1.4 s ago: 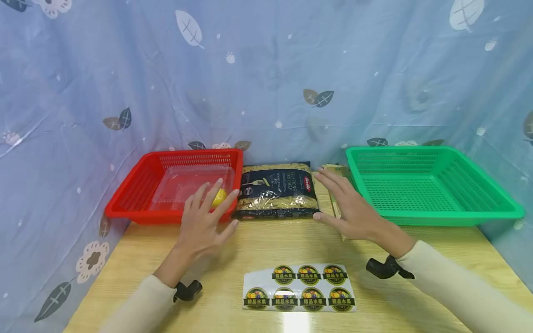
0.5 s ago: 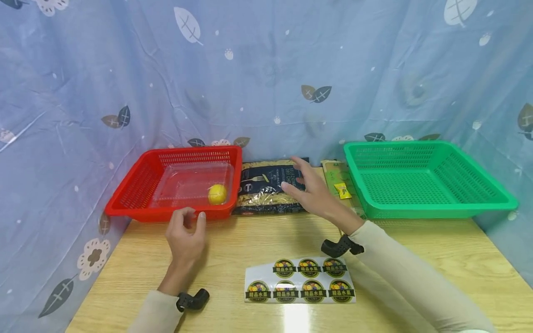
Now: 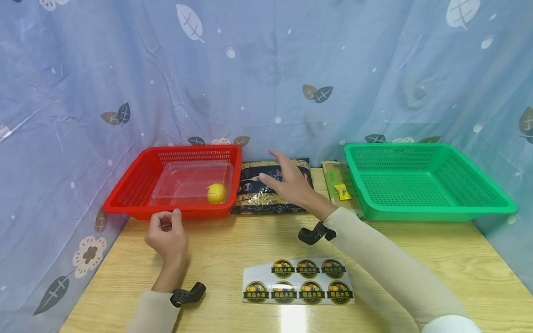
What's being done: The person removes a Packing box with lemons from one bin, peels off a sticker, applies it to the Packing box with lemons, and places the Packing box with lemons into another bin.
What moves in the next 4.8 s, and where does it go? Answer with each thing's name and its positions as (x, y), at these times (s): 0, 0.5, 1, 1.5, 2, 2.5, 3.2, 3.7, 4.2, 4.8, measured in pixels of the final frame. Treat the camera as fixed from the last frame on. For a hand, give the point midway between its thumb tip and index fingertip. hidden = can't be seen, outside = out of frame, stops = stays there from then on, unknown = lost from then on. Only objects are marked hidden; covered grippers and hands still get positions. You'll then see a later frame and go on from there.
clear plastic box with lemon: (192, 183) (192, 183) (192, 183) (192, 183) (192, 183) (192, 183) (187, 182) (185, 181) (180, 177) (179, 170)
left hand: (173, 215) (158, 215) (149, 211) stops
right hand: (264, 161) (238, 156) (217, 155) (216, 153) (218, 164) (216, 169) (218, 172) (216, 175) (209, 175) (212, 165)

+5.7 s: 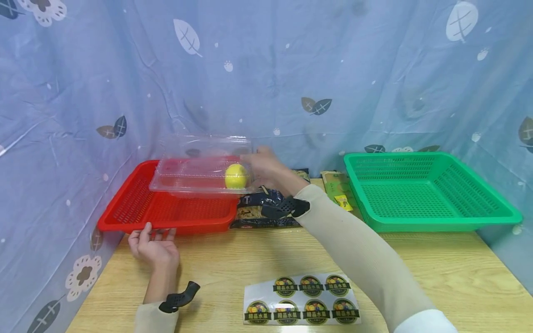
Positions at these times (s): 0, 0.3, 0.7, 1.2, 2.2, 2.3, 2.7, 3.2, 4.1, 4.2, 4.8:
clear plastic box with lemon: (204, 166) (231, 166) (250, 172) (269, 190) (285, 232) (286, 234) (287, 239) stops
left hand: (143, 225) (143, 224) (144, 224) (143, 223) (143, 221) (143, 221) (143, 221) (145, 224) (175, 239) (185, 241) (238, 268)
right hand: (241, 155) (273, 152) (293, 155) (313, 172) (329, 214) (329, 215) (330, 222) (331, 224) (338, 221) (339, 221) (337, 230)

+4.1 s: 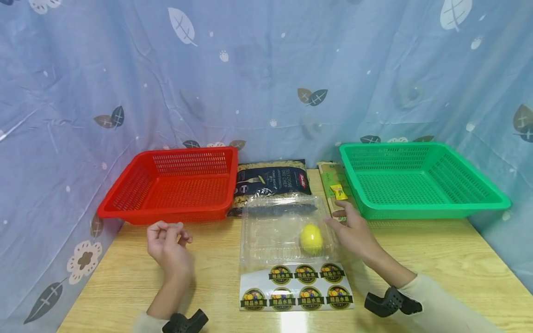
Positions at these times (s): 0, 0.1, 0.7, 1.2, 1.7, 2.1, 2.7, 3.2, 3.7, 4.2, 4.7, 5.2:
left hand: (173, 227) (183, 228) (234, 253) (254, 278) (257, 288) (258, 289) (262, 291) (263, 289) (263, 290) stops
right hand: (332, 209) (333, 209) (331, 217) (324, 235) (299, 275) (289, 285) (287, 292) (284, 279) (283, 281) (286, 282) (289, 284) (291, 285)

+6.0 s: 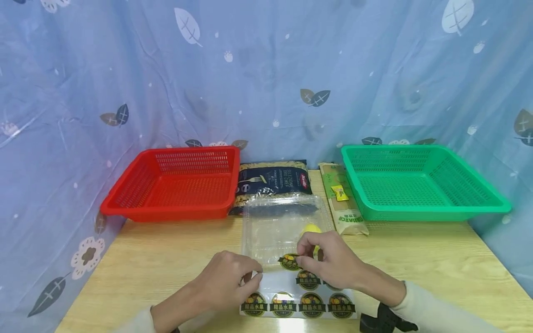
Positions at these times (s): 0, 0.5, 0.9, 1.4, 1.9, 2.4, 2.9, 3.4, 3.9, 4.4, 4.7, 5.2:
round black and gold sticker: (291, 262) (291, 247) (290, 232) (289, 219) stops
left hand: (259, 280) (270, 244) (277, 231) (277, 224) (278, 222) (277, 223) (277, 225) (275, 225) (274, 223) (263, 217) (254, 219) (245, 221)
right hand: (301, 262) (295, 243) (295, 229) (293, 216) (290, 215) (289, 216) (286, 217) (289, 213) (290, 212) (294, 208) (309, 199) (358, 184)

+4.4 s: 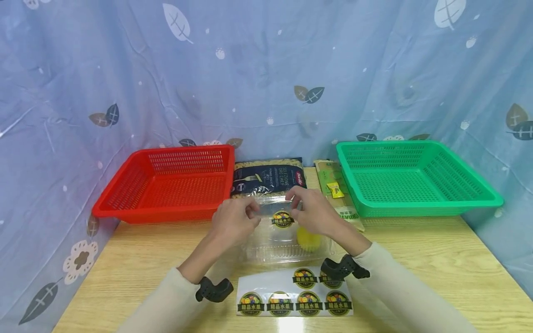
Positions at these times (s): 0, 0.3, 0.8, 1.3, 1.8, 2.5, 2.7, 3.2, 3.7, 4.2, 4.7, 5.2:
clear plastic box with lemon: (283, 229) (283, 229) (283, 229) (283, 229) (283, 229) (284, 230) (283, 229) (287, 227) (293, 219) (308, 194) (320, 180) (344, 171)
round black and gold sticker: (282, 219) (282, 219) (282, 219) (282, 219) (282, 219) (283, 220) (282, 220) (286, 218) (292, 208) (306, 184) (317, 169) (339, 159)
left hand: (259, 217) (250, 219) (241, 222) (240, 224) (242, 225) (245, 224) (246, 225) (247, 221) (250, 210) (262, 185) (276, 172) (301, 164)
right hand: (290, 207) (305, 198) (353, 182) (413, 178) (467, 195) (461, 207) stops

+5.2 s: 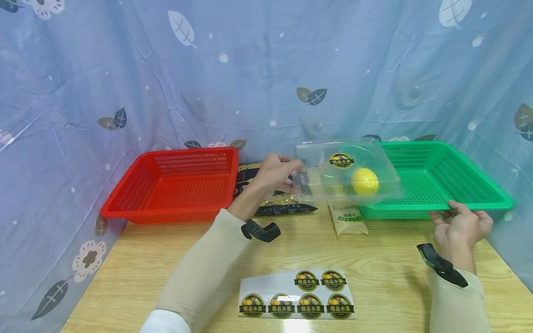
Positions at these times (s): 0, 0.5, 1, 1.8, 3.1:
clear plastic box with lemon: (346, 172) (370, 166) (394, 158) (403, 172) (403, 181)
round black and gold sticker: (341, 161) (364, 155) (389, 149) (405, 164) (400, 175)
left hand: (303, 166) (322, 158) (346, 155) (373, 171) (372, 171)
right hand: (465, 210) (464, 208) (465, 209) (463, 209) (476, 212)

